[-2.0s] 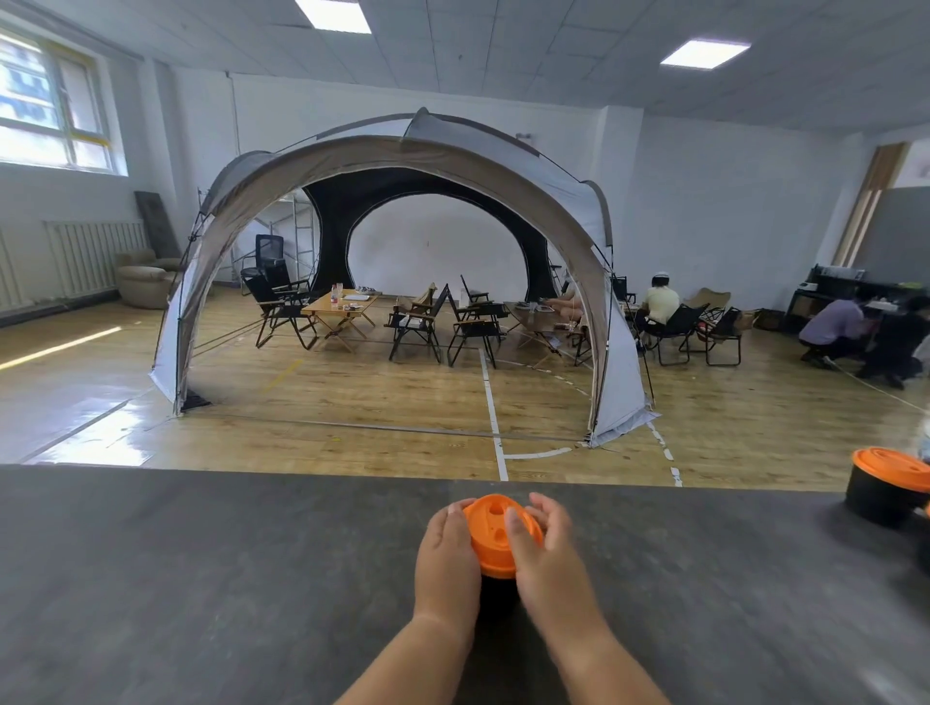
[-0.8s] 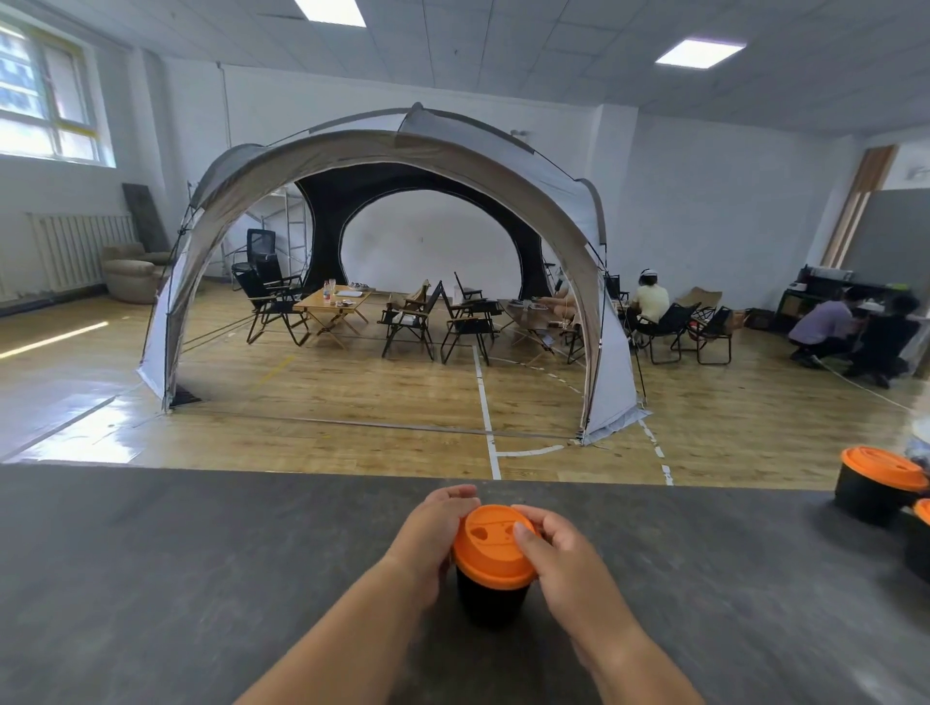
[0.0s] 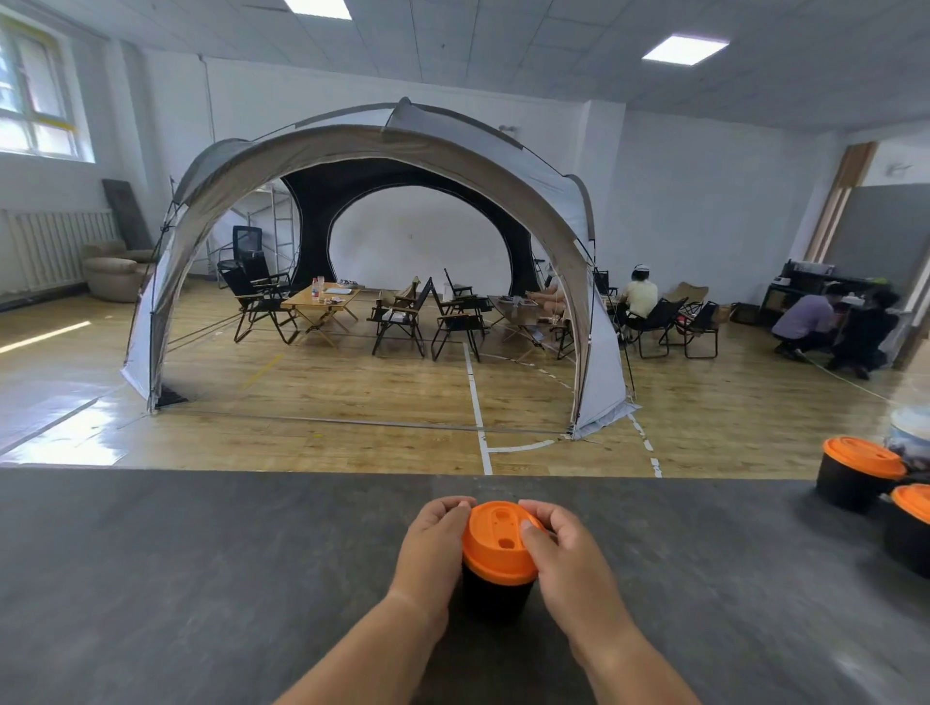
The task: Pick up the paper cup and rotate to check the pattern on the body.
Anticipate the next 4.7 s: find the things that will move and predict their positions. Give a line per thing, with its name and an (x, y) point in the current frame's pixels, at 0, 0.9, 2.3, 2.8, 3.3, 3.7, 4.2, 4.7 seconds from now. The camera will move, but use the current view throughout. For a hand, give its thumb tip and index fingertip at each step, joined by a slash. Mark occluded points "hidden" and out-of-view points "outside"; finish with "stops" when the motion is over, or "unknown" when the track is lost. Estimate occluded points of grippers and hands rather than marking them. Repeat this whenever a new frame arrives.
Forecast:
black paper cup with orange lid: (500, 560) (506, 551) (599, 309) (635, 284) (587, 292) (569, 308) (526, 297) (481, 376)
left hand: (464, 501)/(476, 498) (470, 487)/(486, 486) (648, 409)/(582, 352) (689, 429)/(665, 374) (634, 411)/(526, 314) (584, 391)/(577, 342) (482, 376)/(482, 342) (474, 454)/(447, 383)
right hand: (522, 513)/(517, 496) (534, 496)/(518, 481) (712, 204)/(570, 213) (739, 180)/(546, 225) (650, 215)/(582, 210) (613, 221)/(520, 224) (620, 201)/(538, 206) (577, 313)/(508, 318)

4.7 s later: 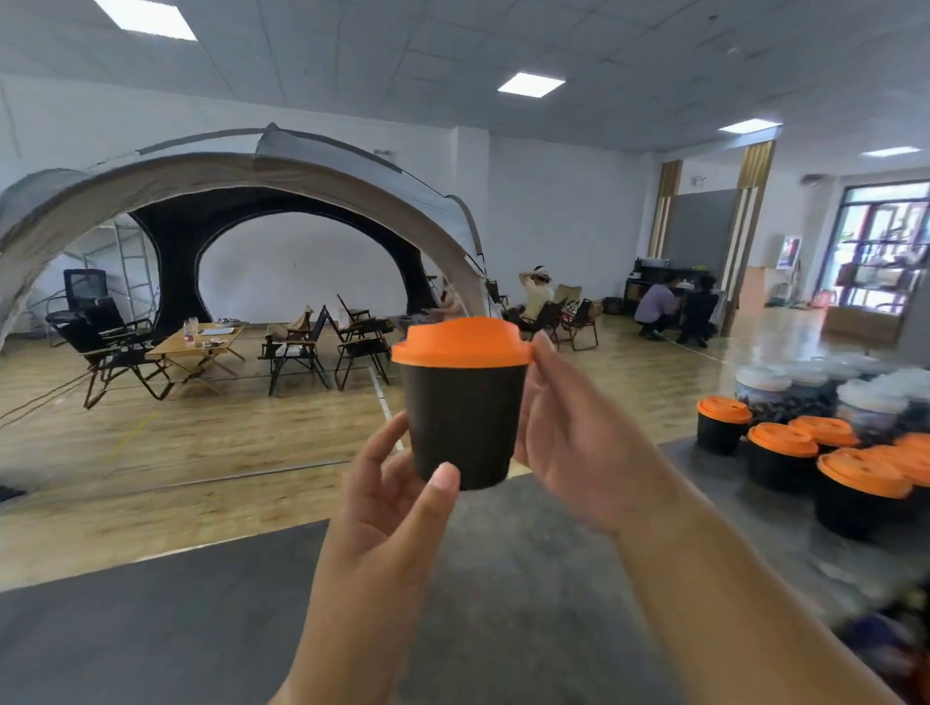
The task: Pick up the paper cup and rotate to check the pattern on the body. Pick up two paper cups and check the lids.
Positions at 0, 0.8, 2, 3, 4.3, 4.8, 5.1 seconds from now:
black paper cup with orange lid: (464, 401) (704, 442) (687, 433) stops
black paper cup with orange lid: hidden hidden hidden outside (532, 503) stops
left hand: (470, 472)/(423, 413) (724, 469)/(687, 434) (448, 531)/(434, 499) unknown
right hand: (531, 334)/(464, 344) (760, 467)/(748, 456) (495, 519)/(489, 496) outside (515, 520)/(522, 465) (565, 471)/(545, 459) (551, 441)/(535, 453)

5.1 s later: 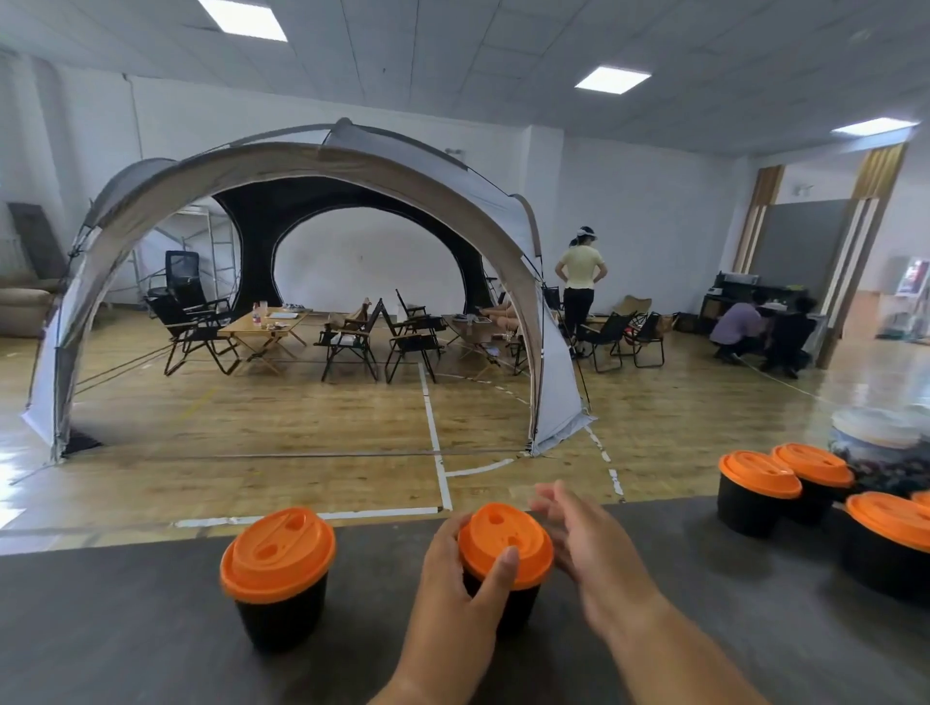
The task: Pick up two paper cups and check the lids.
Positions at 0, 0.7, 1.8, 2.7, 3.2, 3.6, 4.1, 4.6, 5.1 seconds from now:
black paper cup with orange lid: (504, 564) (505, 562) (470, 555) (468, 561) (476, 570) (483, 569) (473, 566) (457, 558) (465, 560)
left hand: (521, 548)/(489, 514) (489, 532)/(488, 511) (451, 517)/(454, 489) (425, 518)/(447, 516) (428, 514)/(455, 518) (439, 521)/(468, 523) (437, 507)/(473, 522) (418, 515)/(452, 518) (421, 513)/(476, 523)
right hand: (550, 483)/(528, 495) (523, 505)/(499, 514) (486, 524)/(485, 484) (454, 547)/(483, 504) (487, 522)/(485, 504) (505, 508)/(487, 517) (492, 511)/(483, 510) (484, 510)/(472, 494) (494, 510)/(480, 490)

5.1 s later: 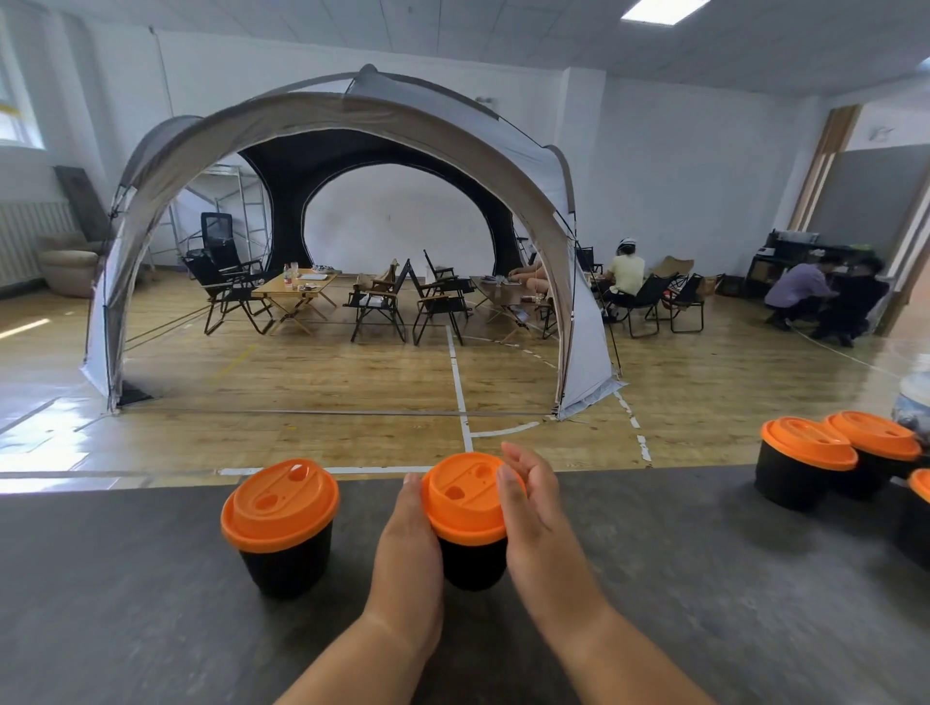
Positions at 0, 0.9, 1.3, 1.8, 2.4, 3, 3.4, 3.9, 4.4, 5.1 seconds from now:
black paper cup with orange lid: (469, 519) (546, 448) (522, 419) (514, 389) (510, 413) (495, 420) (526, 432) (523, 434) (499, 431) (500, 407)
left hand: (424, 469)/(483, 481) (466, 442)/(518, 458) (496, 478)/(503, 442) (465, 436)/(468, 412) (530, 488)/(465, 419) (529, 480)/(472, 427) (497, 460)/(527, 455) (518, 472)/(481, 427) (518, 475)/(480, 441) (495, 473)/(477, 433)
right hand: (501, 468)/(489, 447) (566, 377)/(534, 392) (533, 338)/(490, 363) (565, 325)/(524, 324) (523, 369)/(528, 342) (539, 373)/(517, 360) (572, 375)/(511, 376) (551, 387)/(527, 374) (535, 386)/(535, 367) (549, 370)/(542, 351)

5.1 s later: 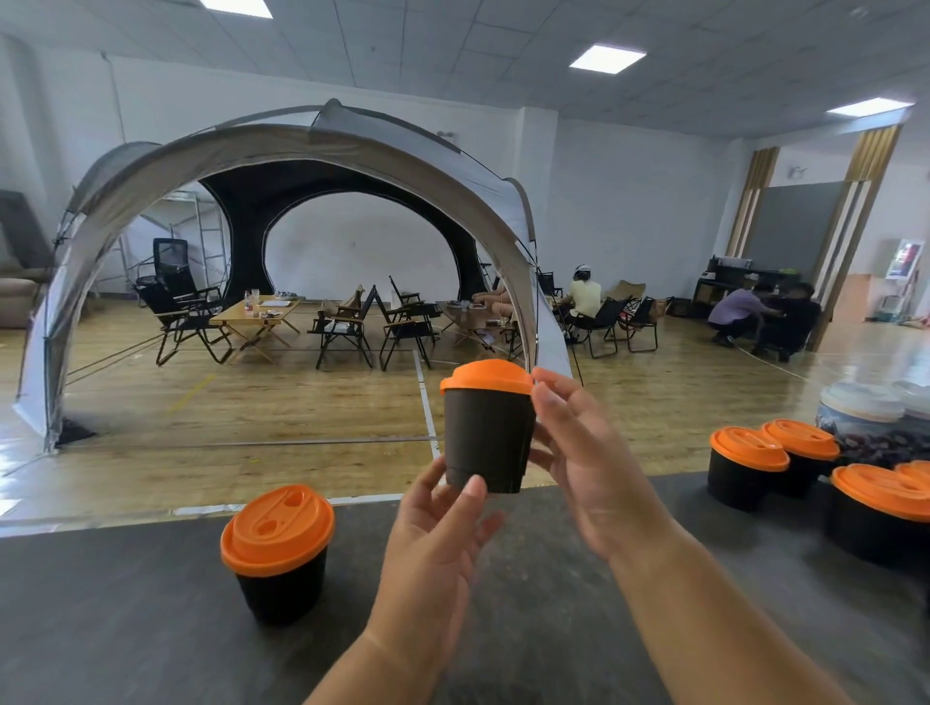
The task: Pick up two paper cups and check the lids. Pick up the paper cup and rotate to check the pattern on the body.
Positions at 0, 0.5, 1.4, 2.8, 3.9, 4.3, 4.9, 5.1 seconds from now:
black paper cup with orange lid: (488, 426) (516, 437) (767, 535) (795, 526) stops
black paper cup with orange lid: (278, 552) (278, 552) (278, 552) (278, 552) (442, 535) stops
left hand: (486, 485)/(465, 451) (481, 486)/(491, 465) (792, 580)/(758, 512) (396, 477)/(383, 410) (402, 512)/(407, 485) stops
right hand: (530, 392)/(520, 376) (558, 391)/(513, 391) (794, 500)/(753, 489) (459, 458)/(452, 447) (462, 477)/(450, 486) (432, 484)/(415, 505) (468, 486)/(442, 488) (472, 487)/(449, 484)

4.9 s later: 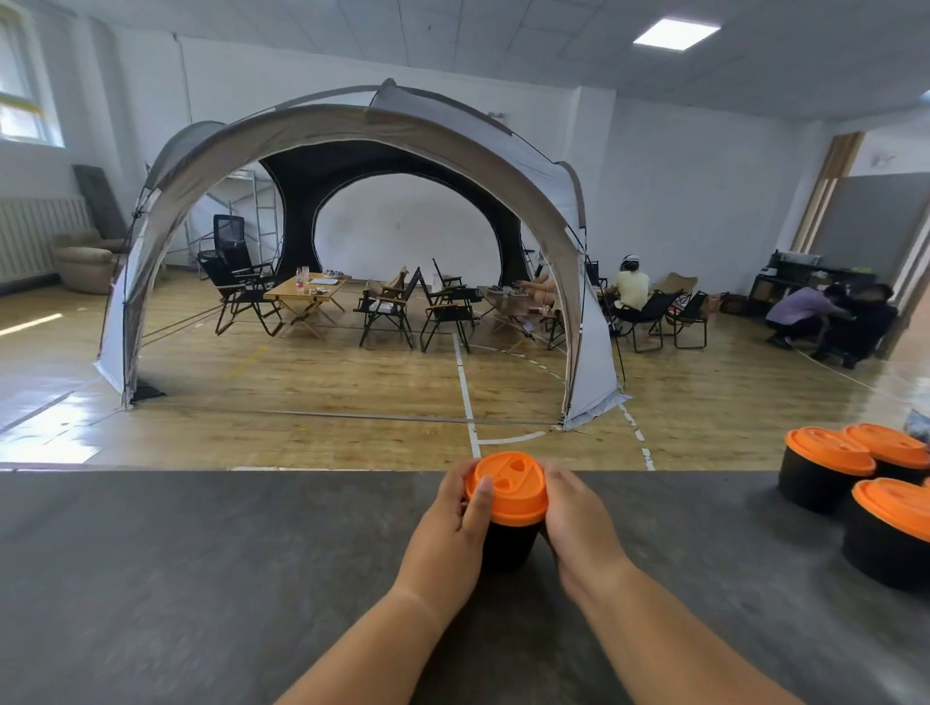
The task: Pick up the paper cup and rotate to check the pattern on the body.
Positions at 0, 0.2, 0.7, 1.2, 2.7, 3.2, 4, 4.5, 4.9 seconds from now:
black paper cup with orange lid: (509, 509) (507, 507) (504, 510) (500, 512) (497, 518) (498, 523) (497, 537) (490, 532) (488, 533)
left hand: (493, 481)/(488, 456) (492, 481)/(487, 455) (491, 480)/(490, 455) (488, 480)/(490, 455) (461, 458)/(483, 450) (462, 468)/(487, 467) (482, 472)/(510, 490) (473, 472)/(499, 478) (474, 478)/(500, 495)
right hand: (545, 461)/(518, 462) (550, 463)/(526, 458) (544, 474)/(542, 452) (518, 490)/(534, 451) (535, 475)/(518, 469) (512, 498)/(515, 473) (529, 485)/(511, 469) (530, 489)/(514, 466) (521, 491)/(513, 466)

